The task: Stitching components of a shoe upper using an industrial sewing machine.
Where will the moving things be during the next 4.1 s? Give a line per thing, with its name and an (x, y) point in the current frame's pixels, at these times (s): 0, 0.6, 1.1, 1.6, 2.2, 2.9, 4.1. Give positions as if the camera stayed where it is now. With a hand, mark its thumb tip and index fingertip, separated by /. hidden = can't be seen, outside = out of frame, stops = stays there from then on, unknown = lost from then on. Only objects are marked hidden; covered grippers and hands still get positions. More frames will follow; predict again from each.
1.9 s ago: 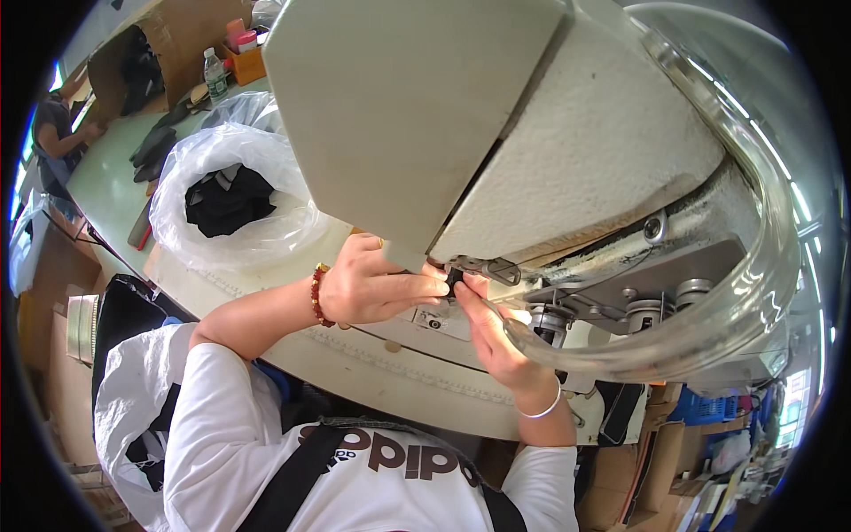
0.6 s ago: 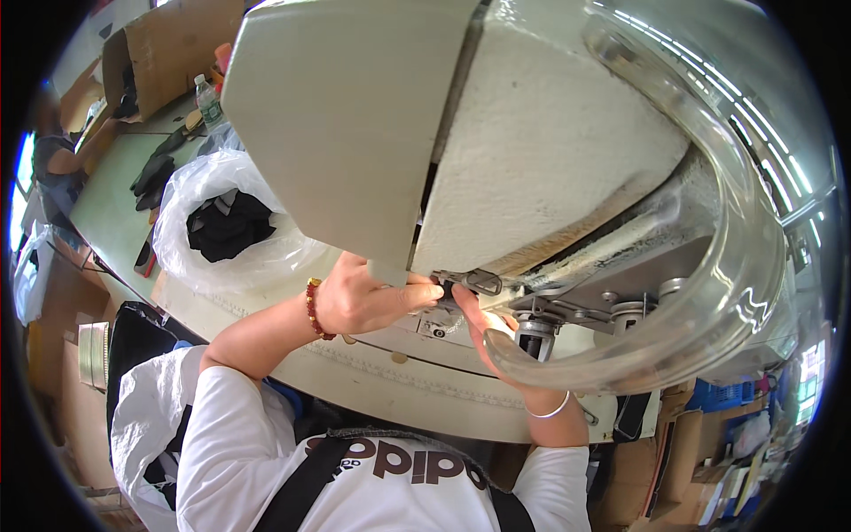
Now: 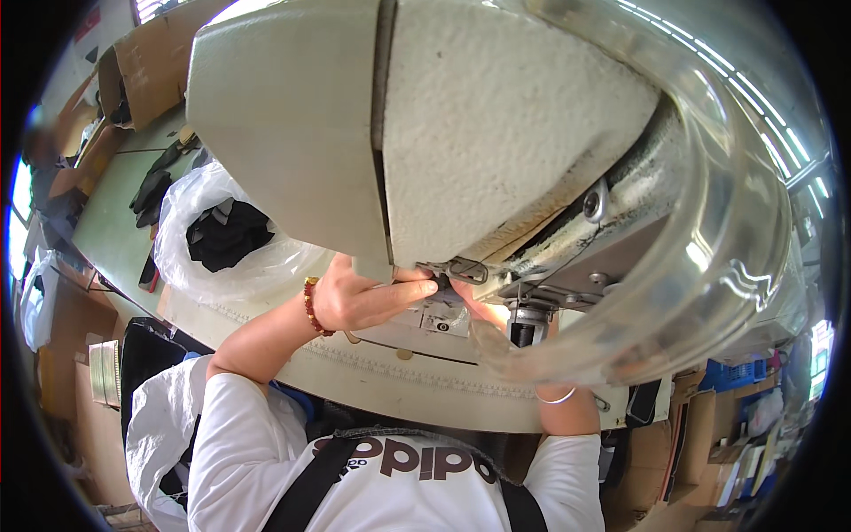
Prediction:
black shoe upper with grey lining: (444, 290) (450, 292) (450, 289) (450, 288) (455, 285) (562, 347) (646, 512)
left hand: (403, 282)/(428, 285) (411, 285)/(426, 281) (411, 284)/(421, 274) (422, 279)/(422, 271) (418, 274)/(427, 273) (465, 383)/(480, 373) (493, 418)/(498, 408)
right hand: (499, 290)/(473, 274) (471, 306)/(452, 280) (500, 289)/(468, 276) (480, 303)/(468, 272) (512, 292)/(492, 272) (538, 403)/(533, 383) (707, 493)/(709, 480)

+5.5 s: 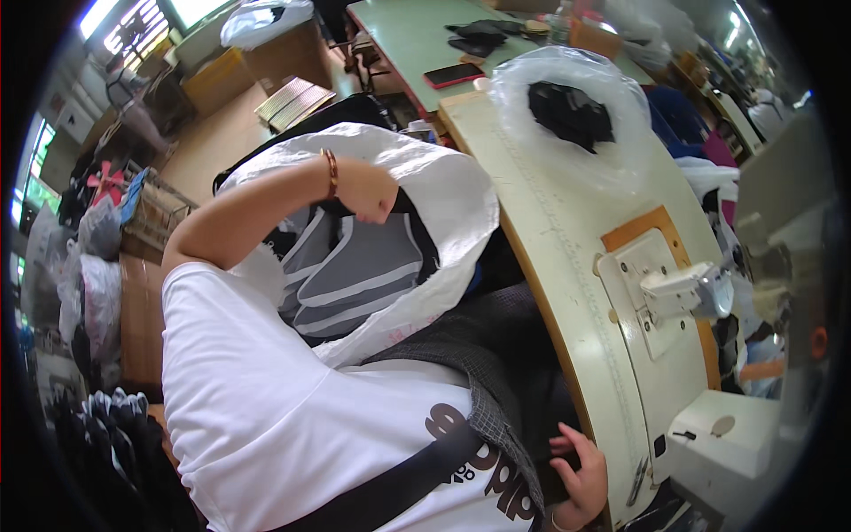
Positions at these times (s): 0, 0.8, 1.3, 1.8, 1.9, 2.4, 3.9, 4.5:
black shoe upper with grey lining: (362, 273) (348, 227) (600, 394) (670, 432) (659, 428) (632, 438) (645, 406) (658, 391)
left hand: (377, 222)/(367, 218) (360, 194)/(346, 193) (582, 355)/(594, 335) (649, 418)/(673, 409) (643, 417)/(671, 414) (674, 363)/(693, 389) (678, 386)/(696, 366) (698, 355)/(679, 342)
right hand: (550, 461)/(561, 429) (521, 403)/(522, 362) (581, 375)/(592, 328) (613, 362)/(625, 332) (618, 367)/(630, 338) (597, 507)/(602, 486) (699, 394)/(700, 389) (710, 364)/(732, 344)

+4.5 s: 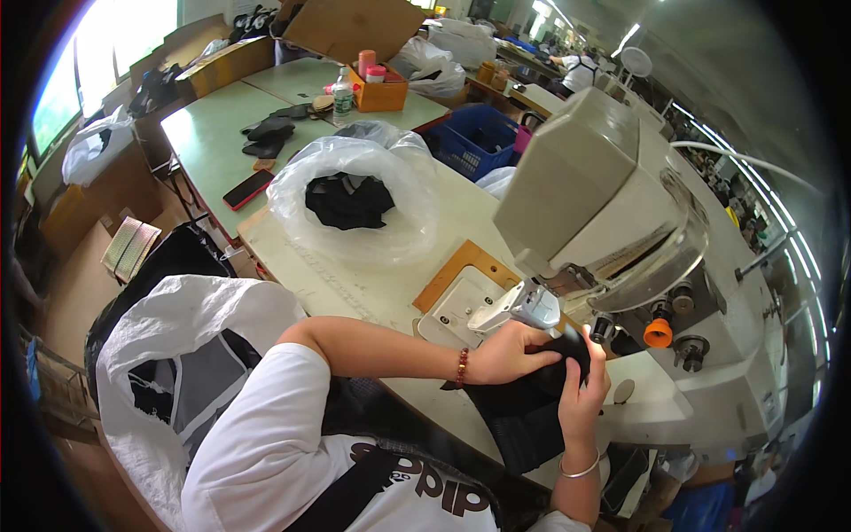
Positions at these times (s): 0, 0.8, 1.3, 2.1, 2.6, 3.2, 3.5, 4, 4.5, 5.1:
black shoe upper with grey lining: (529, 406) (500, 400) (493, 389) (498, 385) (494, 384) (497, 385) (496, 386) (490, 385) (499, 392) (497, 393)
black curved fabric strip: hidden hidden hidden hidden (369, 206) (426, 334) (412, 350) (424, 341) (479, 311) (472, 339)
left hand: (554, 358)/(530, 356) (518, 324)/(508, 350) (469, 334)/(462, 340) (369, 211)/(371, 203) (370, 202)/(366, 200) (438, 329)/(424, 332) (436, 325)/(427, 345) (412, 364)/(429, 364) (474, 338)/(501, 333) (464, 352)/(492, 347)
right hand: (572, 359)/(585, 332) (546, 349)/(535, 315) (552, 344)/(542, 306) (546, 344)/(541, 305) stops

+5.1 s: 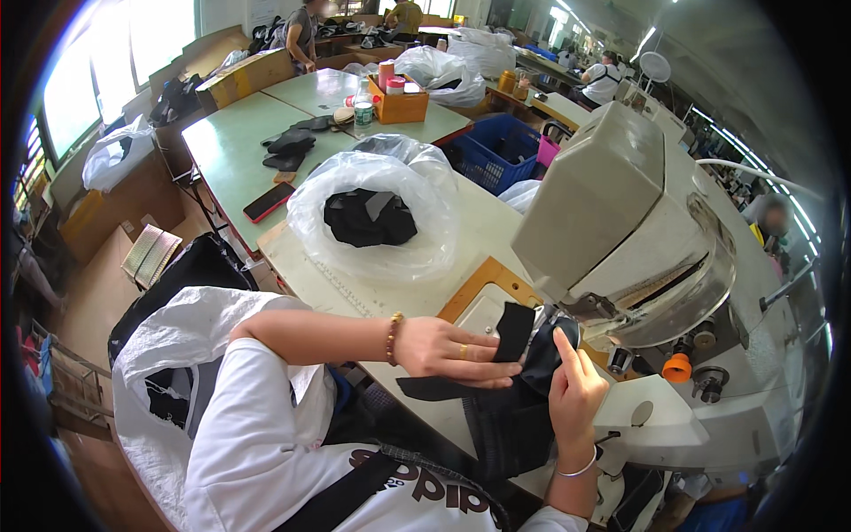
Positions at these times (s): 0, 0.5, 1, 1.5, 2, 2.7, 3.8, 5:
black curved fabric strip: (489, 362) (522, 373) (488, 386) (470, 381) (473, 399) (491, 383) stops
left hand: (481, 374)/(509, 370) (525, 379)/(552, 384) (507, 368)/(539, 371) (488, 393)/(529, 380) (518, 364)/(543, 364) (526, 351)/(547, 344) (517, 352)/(538, 343) (512, 352)/(528, 347)
right hand: (563, 365)/(560, 329) (567, 366)/(559, 334) (558, 366)/(549, 341) (561, 368)/(552, 343) (567, 364)/(552, 337) (567, 358)/(562, 332) (559, 363)/(557, 336) (554, 383)/(548, 347)

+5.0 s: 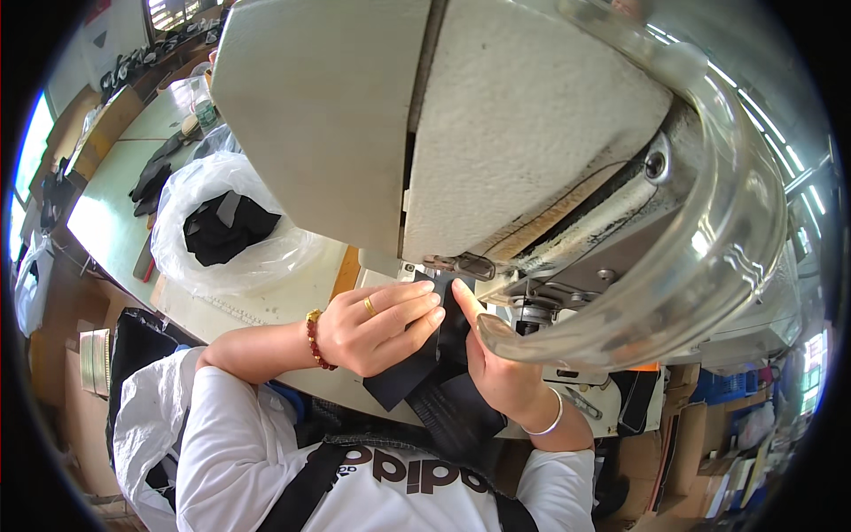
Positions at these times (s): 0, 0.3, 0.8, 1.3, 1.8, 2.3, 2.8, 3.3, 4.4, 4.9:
black shoe upper with grey lining: (455, 396) (453, 394) (454, 392) (452, 397) (454, 395) (457, 394) (457, 392) (457, 387) (447, 381) (459, 388)
black curved fabric strip: (410, 368) (405, 363) (407, 365) (407, 369) (409, 366) (410, 361) (408, 359) (405, 351) (404, 356) (374, 390)
left hand: (413, 318)/(429, 308) (419, 313)/(433, 303) (419, 314)/(433, 303) (419, 313)/(433, 304) (422, 310)/(434, 302) (419, 308)/(436, 293) (417, 315)/(434, 299) (414, 302)/(434, 289) (441, 313)/(447, 289) (445, 357)/(441, 331)
right hand: (487, 327)/(460, 292) (485, 330)/(463, 298) (483, 336)/(467, 307) (487, 328)/(461, 310) (490, 327)/(465, 305) (476, 329)/(460, 294) (483, 317)/(456, 282) (481, 313)/(462, 280) (472, 319)/(469, 275) (488, 319)/(479, 293)

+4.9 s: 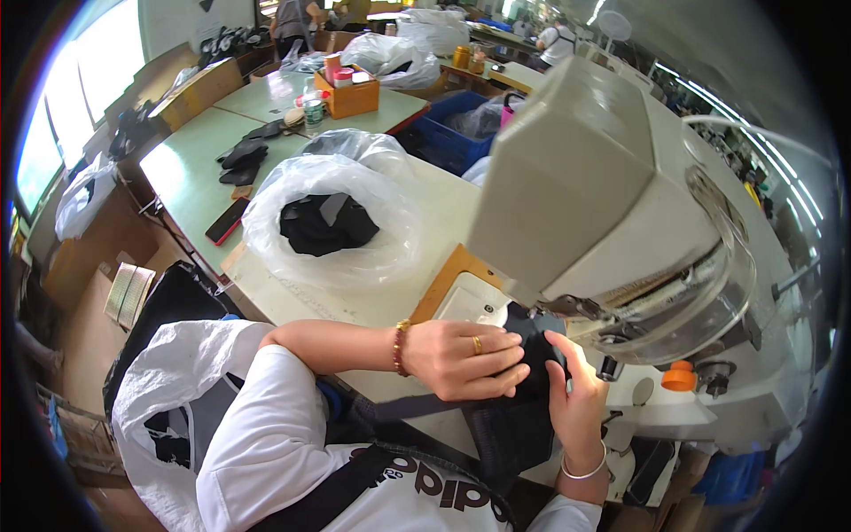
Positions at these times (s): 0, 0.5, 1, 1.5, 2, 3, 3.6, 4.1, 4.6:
black curved fabric strip: (445, 402) (420, 343) (448, 380) (442, 405) (446, 401) (461, 410) (460, 392) (456, 367) (454, 365)
left hand: (515, 386)/(519, 363) (488, 350)/(502, 328) (490, 376)/(491, 354) (500, 381)/(491, 357) (510, 375)/(500, 350) (503, 366)/(507, 361) (504, 353)/(509, 348) (504, 347)/(511, 337) (488, 355)/(504, 339)
right hand: (551, 364)/(551, 339) (548, 362)/(547, 353) (542, 373)/(546, 360) (549, 364)/(543, 353) (549, 368)/(560, 346) (543, 361)/(542, 347) (557, 353)/(561, 336) (549, 350)/(566, 344) (555, 347)/(569, 340)

